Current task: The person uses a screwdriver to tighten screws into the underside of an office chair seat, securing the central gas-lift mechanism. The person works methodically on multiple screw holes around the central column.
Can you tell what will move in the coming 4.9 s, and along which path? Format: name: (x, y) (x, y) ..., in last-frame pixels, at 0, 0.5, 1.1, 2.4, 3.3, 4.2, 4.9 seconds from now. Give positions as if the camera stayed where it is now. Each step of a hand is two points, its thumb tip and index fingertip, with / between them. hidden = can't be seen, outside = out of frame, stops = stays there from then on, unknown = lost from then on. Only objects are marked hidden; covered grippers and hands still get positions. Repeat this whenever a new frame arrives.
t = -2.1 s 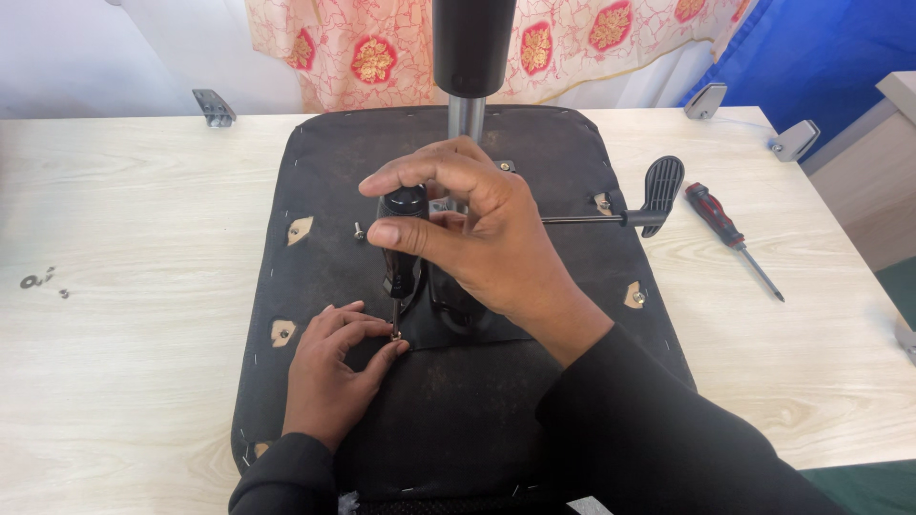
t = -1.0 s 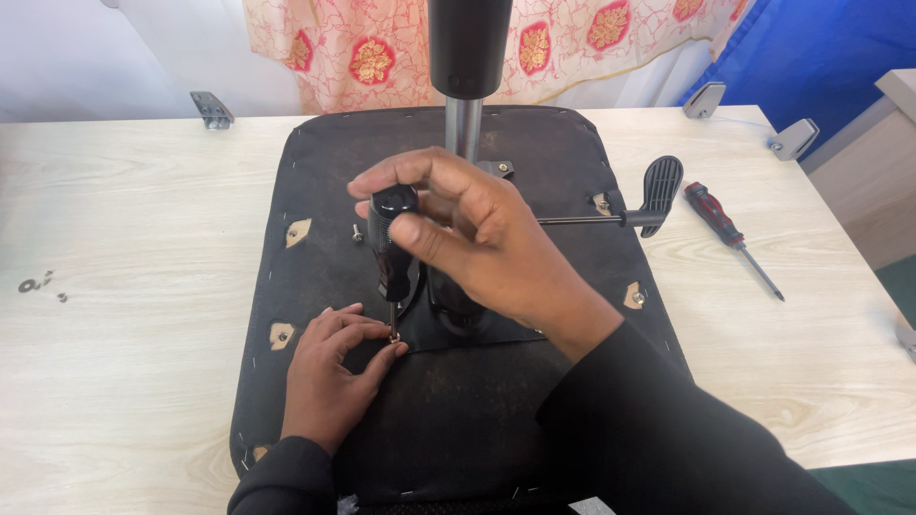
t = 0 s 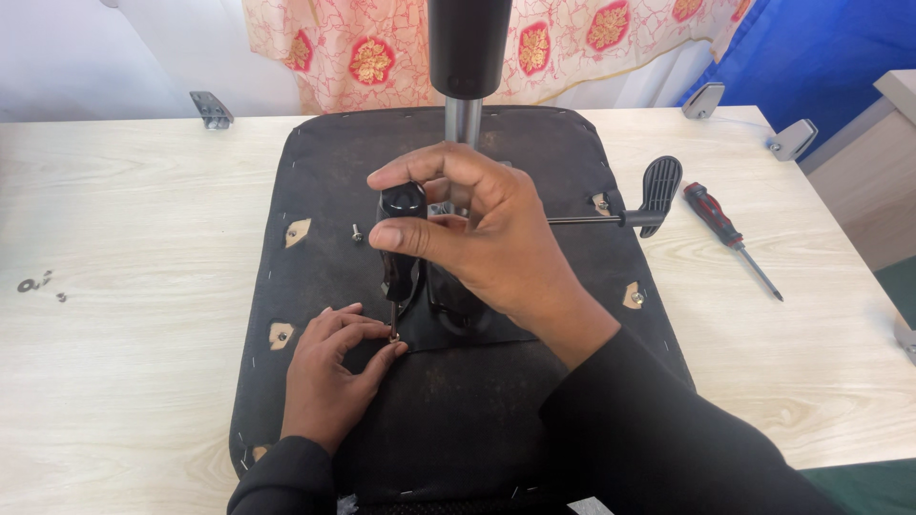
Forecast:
right hand: (377, 232)/(377, 181) (376, 241)/(371, 186) (387, 234)/(385, 191) (386, 236)/(371, 193) (372, 235)/(360, 175) (364, 231)/(359, 198) (388, 228)/(367, 189)

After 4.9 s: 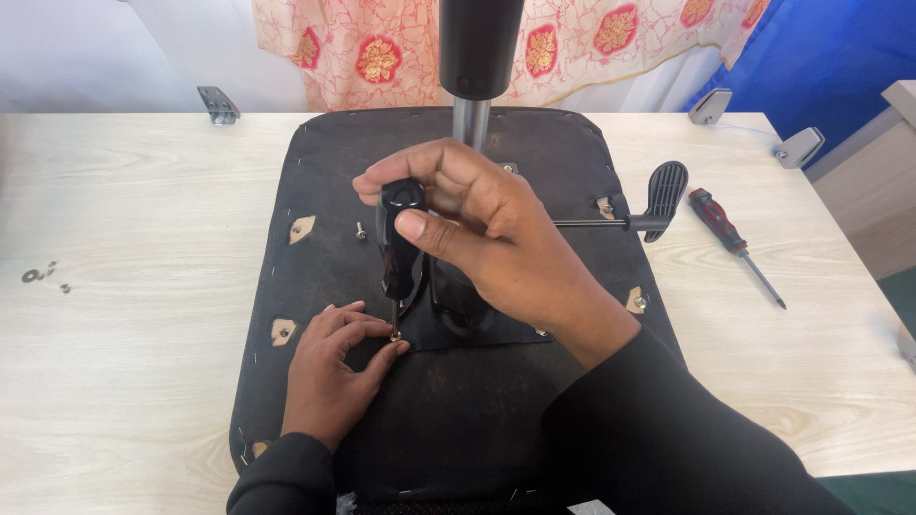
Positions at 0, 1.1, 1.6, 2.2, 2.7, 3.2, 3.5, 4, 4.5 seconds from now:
right hand: (399, 222)/(378, 182) (403, 229)/(370, 173) (385, 242)/(364, 200) (381, 228)/(369, 178) (391, 219)/(367, 186) (407, 221)/(379, 163) (385, 232)/(380, 182) (373, 240)/(352, 183) (395, 231)/(357, 185)

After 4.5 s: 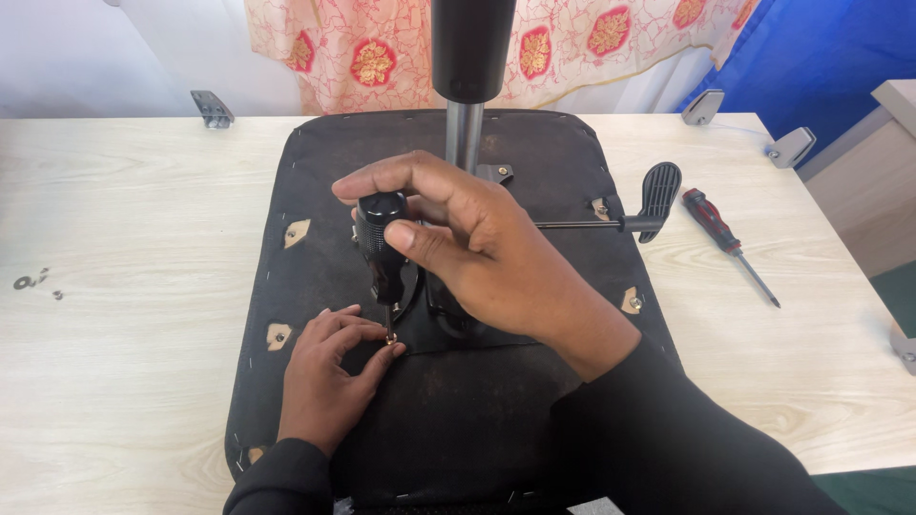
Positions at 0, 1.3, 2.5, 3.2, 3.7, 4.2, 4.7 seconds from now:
right hand: (388, 238)/(349, 194) (367, 241)/(344, 193) (395, 239)/(353, 203) (362, 235)/(345, 181) (363, 252)/(340, 208) (367, 243)/(336, 199) (390, 226)/(355, 194)

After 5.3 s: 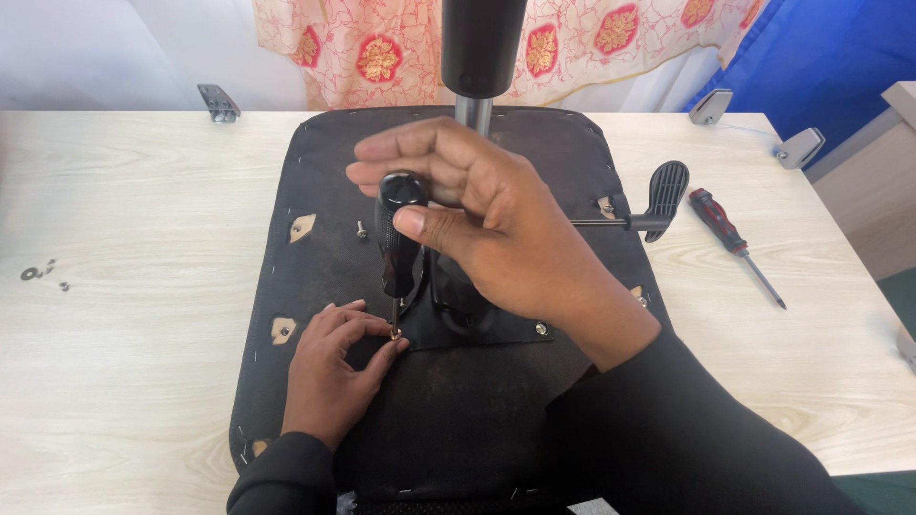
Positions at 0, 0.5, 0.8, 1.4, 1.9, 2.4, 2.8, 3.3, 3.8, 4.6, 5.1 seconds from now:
right hand: (404, 220)/(376, 162) (389, 219)/(375, 158) (377, 245)/(371, 188) (416, 219)/(400, 177) (397, 240)/(391, 183) (392, 227)/(387, 189) (368, 248)/(372, 173) (368, 229)/(359, 189) (406, 211)/(390, 152) (397, 231)/(365, 190) (405, 222)/(385, 153)

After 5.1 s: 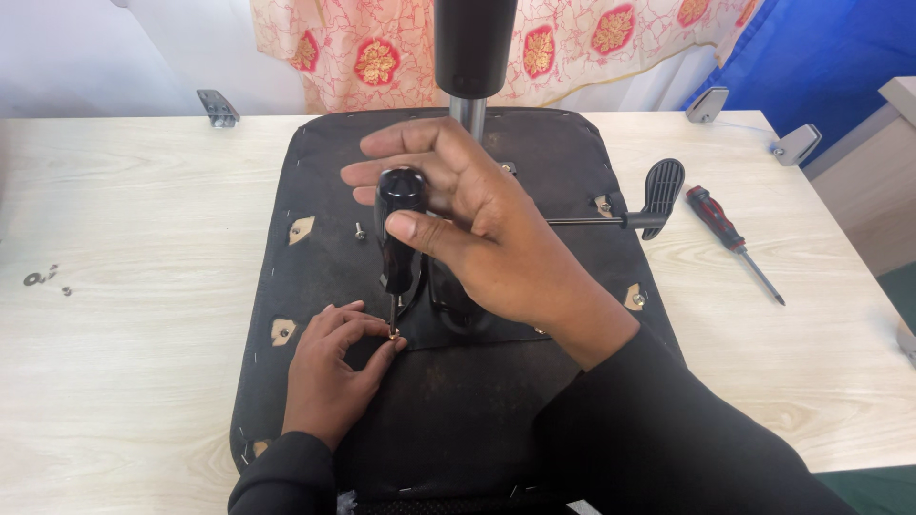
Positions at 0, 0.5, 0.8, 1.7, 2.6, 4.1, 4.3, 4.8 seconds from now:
black-handled screwdriver: (399, 248) (383, 252) (381, 255) (386, 250) (383, 249) (403, 244) (398, 243) (397, 249)
right hand: (397, 225)/(377, 157) (352, 205)/(328, 155) (344, 230)/(343, 174) (379, 204)/(362, 164) (381, 213)/(350, 165) (407, 196)/(385, 155) (403, 194)/(390, 160) (390, 210)/(379, 167)

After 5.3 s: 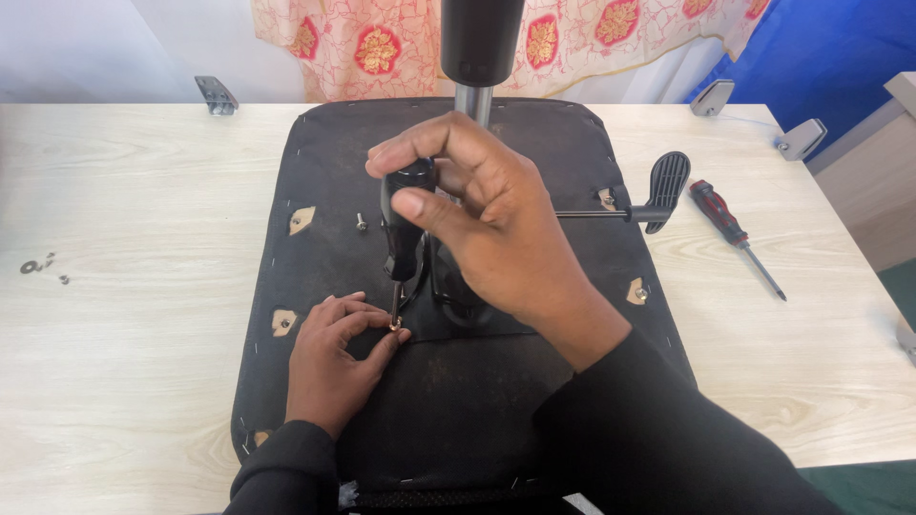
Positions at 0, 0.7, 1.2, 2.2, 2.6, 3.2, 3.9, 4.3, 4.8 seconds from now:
right hand: (394, 197)/(382, 162) (402, 193)/(377, 147) (396, 197)/(378, 151) (404, 229)/(402, 164) (427, 200)/(410, 148) (412, 201)/(387, 145) (433, 194)/(424, 151) (407, 215)/(392, 167) (407, 215)/(380, 182)

